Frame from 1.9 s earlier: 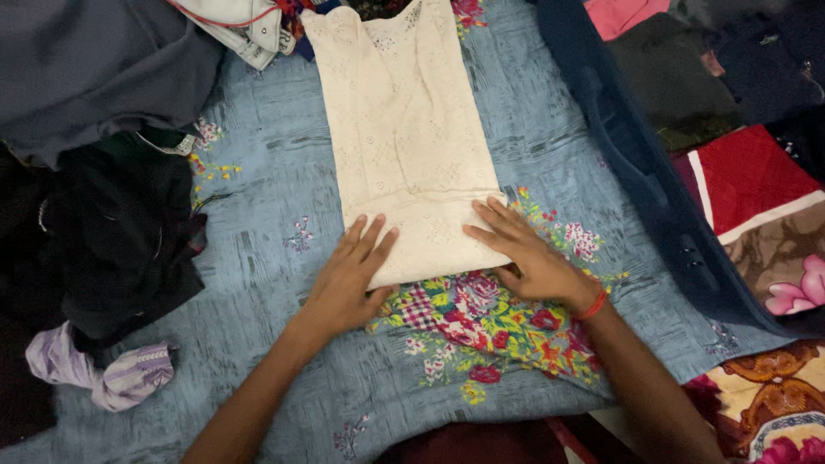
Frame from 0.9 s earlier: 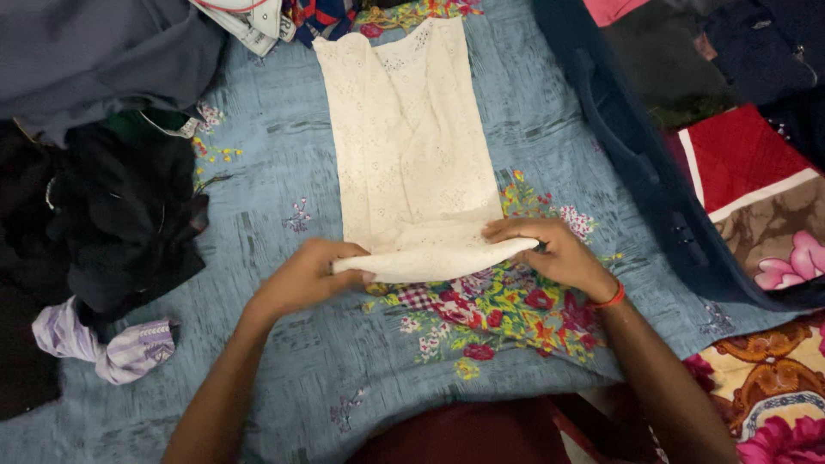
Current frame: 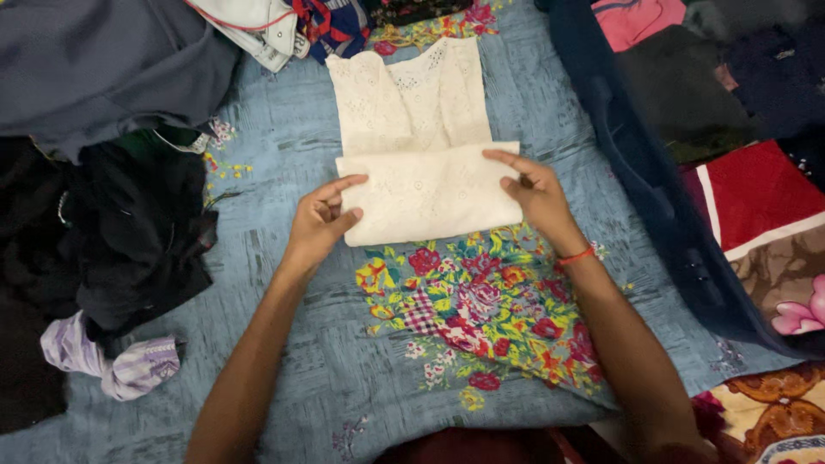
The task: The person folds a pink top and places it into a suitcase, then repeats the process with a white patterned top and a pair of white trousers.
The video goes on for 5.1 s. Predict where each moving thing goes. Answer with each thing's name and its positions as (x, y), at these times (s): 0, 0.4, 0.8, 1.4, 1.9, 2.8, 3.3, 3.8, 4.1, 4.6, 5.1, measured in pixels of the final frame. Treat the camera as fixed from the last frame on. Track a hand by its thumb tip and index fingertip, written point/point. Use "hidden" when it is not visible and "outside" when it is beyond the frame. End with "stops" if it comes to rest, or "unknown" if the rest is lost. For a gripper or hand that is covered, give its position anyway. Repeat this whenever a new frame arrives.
white patterned top: (420, 157) (422, 157) (424, 155) (438, 216) (436, 193) (427, 187) (434, 187) (441, 177) (473, 153) (573, 137) (735, 139)
left hand: (362, 217)/(362, 181) (370, 204)/(363, 172) (385, 239)/(392, 187) (384, 255)/(362, 266) (347, 154)/(352, 156) (421, 198)/(407, 153) (415, 194)/(399, 153) (465, 219)/(464, 149) (464, 149)/(467, 131) (500, 122)/(532, 98) (598, 95)/(605, 66)
right hand: (497, 190)/(483, 161) (496, 180)/(500, 145) (508, 227)/(480, 179) (537, 241)/(523, 232) (512, 141)/(498, 146) (444, 198)/(448, 152) (485, 186)/(502, 145) (500, 180)/(507, 127) (539, 175)/(544, 129) (630, 204)/(608, 167) outside

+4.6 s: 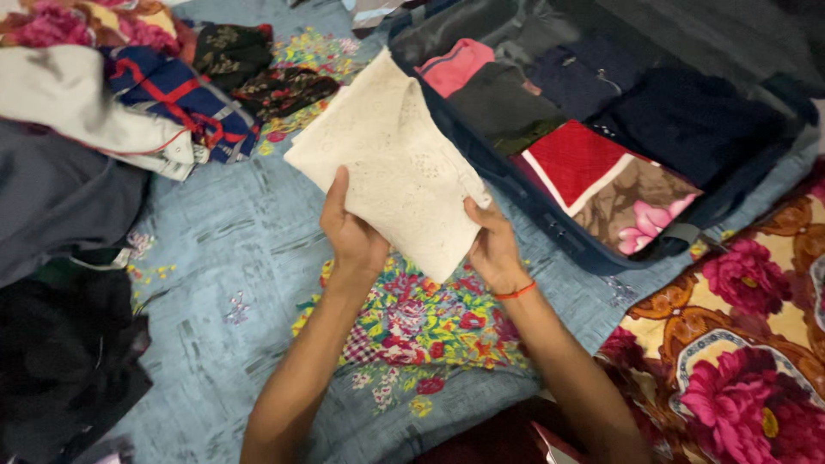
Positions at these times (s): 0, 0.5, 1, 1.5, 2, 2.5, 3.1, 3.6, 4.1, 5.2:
white patterned top: (393, 168) (500, 134) (521, 100) (471, 42) (448, 54) (446, 57) (454, 63) stops
blue and red plaid garment: (181, 101) (181, 101) (181, 101) (181, 101) (181, 101) (181, 101) (181, 101) (181, 101) (181, 101) (143, 95)
left hand: (339, 174)/(363, 150) (408, 133)/(410, 111) (459, 113)/(432, 59) (443, 82)/(435, 47) (441, 101)/(435, 54) (428, 94)/(417, 85) (419, 130)/(402, 92) (294, 170)/(271, 153) (231, 182)/(212, 165) (200, 172)/(174, 144)
right hand: (468, 200)/(448, 180) (588, 124)/(601, 85) (583, 115)/(571, 68) (523, 39)/(497, 4) (489, 48)/(478, 26) (454, 80)/(455, 40) (436, 115)/(414, 81) (326, 159)/(294, 140) (262, 193)/(220, 169) (207, 168)/(167, 138)

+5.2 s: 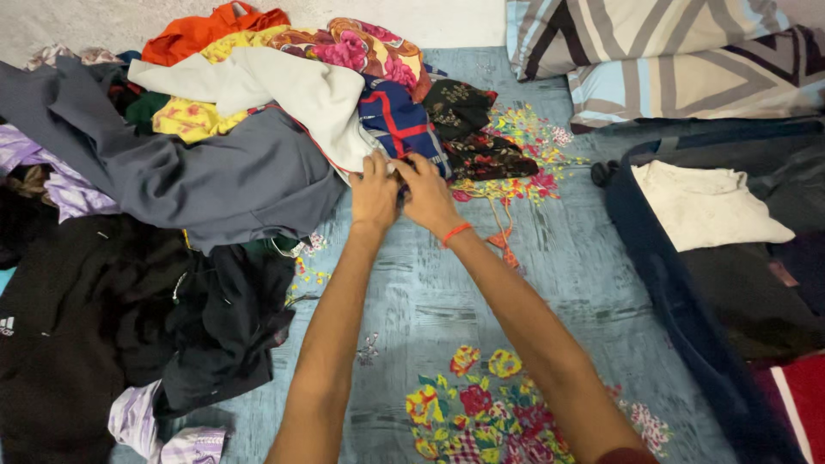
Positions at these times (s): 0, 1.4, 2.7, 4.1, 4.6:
white trousers: (284, 85) (284, 85) (288, 85) (310, 176) (314, 176)
blue and red plaid garment: (400, 124) (413, 139) (411, 119) (440, 150) (440, 150)
left hand: (397, 195)/(392, 165) (393, 204)/(392, 196) (380, 178)/(346, 175) (419, 301)/(432, 306) (440, 289)/(421, 269)
right hand: (408, 197)/(394, 161) (446, 199)/(441, 203) (411, 170)/(409, 150) (506, 261)/(498, 255) (479, 295)/(469, 269)

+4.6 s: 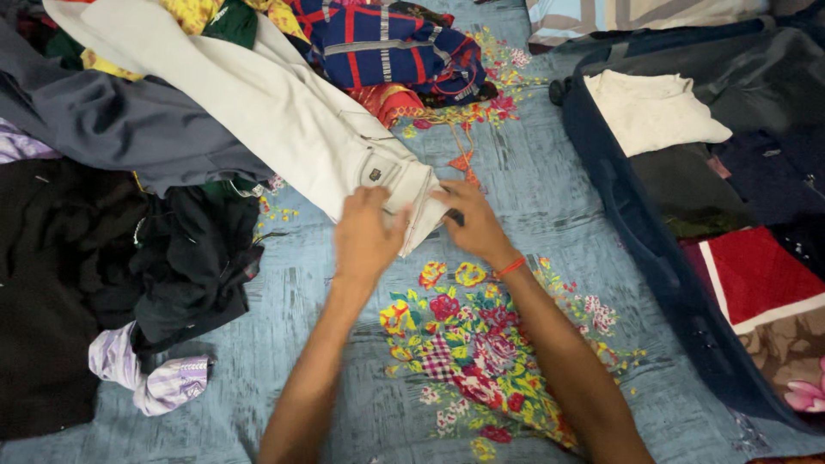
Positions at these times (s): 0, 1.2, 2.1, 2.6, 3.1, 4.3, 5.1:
white trousers: (264, 101) (270, 102) (273, 103) (274, 100) (282, 101) (289, 100) (400, 139)
left hand: (407, 209)/(387, 191) (390, 197)/(385, 171) (407, 222)/(411, 201) (411, 229)/(417, 208) (391, 244)/(418, 197) (413, 236)/(399, 199) (606, 282)/(597, 236)
right hand: (447, 218)/(435, 192) (401, 229)/(393, 205) (391, 268)/(383, 234) (421, 190)/(424, 167) (444, 190)/(446, 178) (435, 205)/(479, 179) (614, 223)/(651, 150)

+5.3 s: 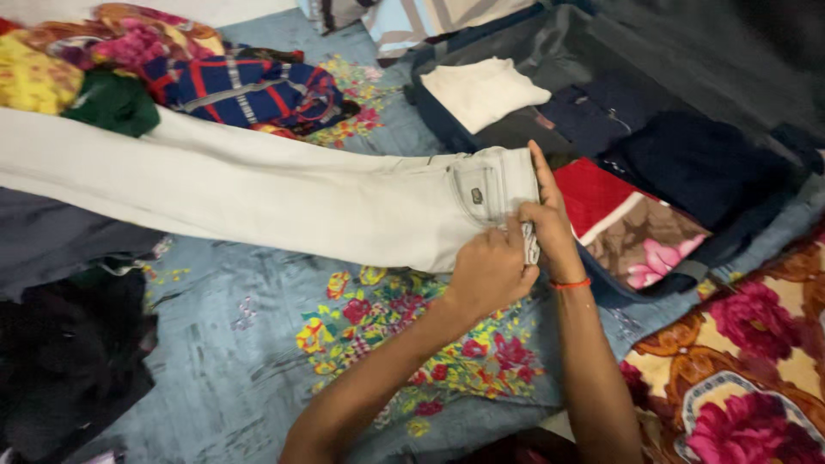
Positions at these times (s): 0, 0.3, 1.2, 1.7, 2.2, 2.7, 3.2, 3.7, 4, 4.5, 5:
white trousers: (277, 191) (288, 191) (426, 222) (422, 219) (422, 223) (437, 204) (453, 203) (439, 210) (449, 210) (458, 205) (433, 216)
left hand: (530, 265)/(509, 212) (488, 283)/(475, 223) (658, 242)/(661, 176) (510, 204)/(502, 162) (407, 199)/(409, 191) (338, 198)/(330, 171) (197, 206)/(176, 184) (190, 168)/(179, 154) (203, 175)/(206, 155) (219, 198)/(209, 177) (134, 169)/(128, 143)
right hand: (516, 210)/(528, 145) (474, 228)/(492, 168) (698, 159)/(705, 108) (622, 162)/(611, 130) (536, 152)/(532, 143) (547, 162)/(537, 144) (360, 192)/(344, 164) (370, 175)/(378, 166) (377, 187)/(383, 173) (397, 245)/(377, 219) (388, 247)/(371, 233)

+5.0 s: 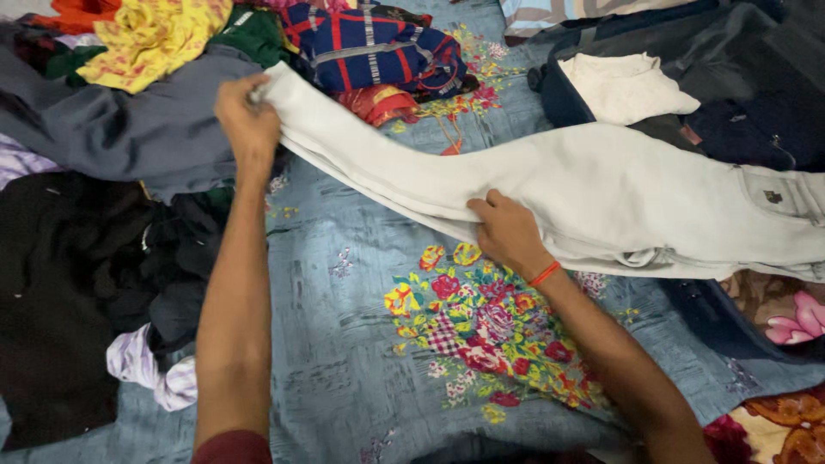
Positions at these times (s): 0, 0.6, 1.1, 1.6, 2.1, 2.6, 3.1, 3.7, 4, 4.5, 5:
white trousers: (541, 200) (509, 222) (518, 213) (504, 220) (526, 212) (536, 221) (535, 226) (603, 219) (595, 218) (593, 217) (638, 207)
left hand: (261, 104)/(262, 78) (198, 188)/(200, 172) (410, 215)/(415, 194) (492, 267)/(493, 258) (455, 254)/(456, 238) (249, 200)/(217, 173) (249, 199)/(235, 191) (398, 200)/(388, 183) (380, 210)/(359, 182) (360, 208)/(353, 174) (488, 184)/(483, 132)
right hand: (485, 223)/(471, 205) (430, 267)/(417, 244) (515, 286)/(490, 248) (580, 280)/(555, 247) (514, 275)/(494, 243) (338, 266)/(321, 226) (321, 262)/(312, 222) (436, 210)/(443, 169) (440, 233)/(439, 188) (426, 244)/(420, 219) (508, 182)/(505, 146)

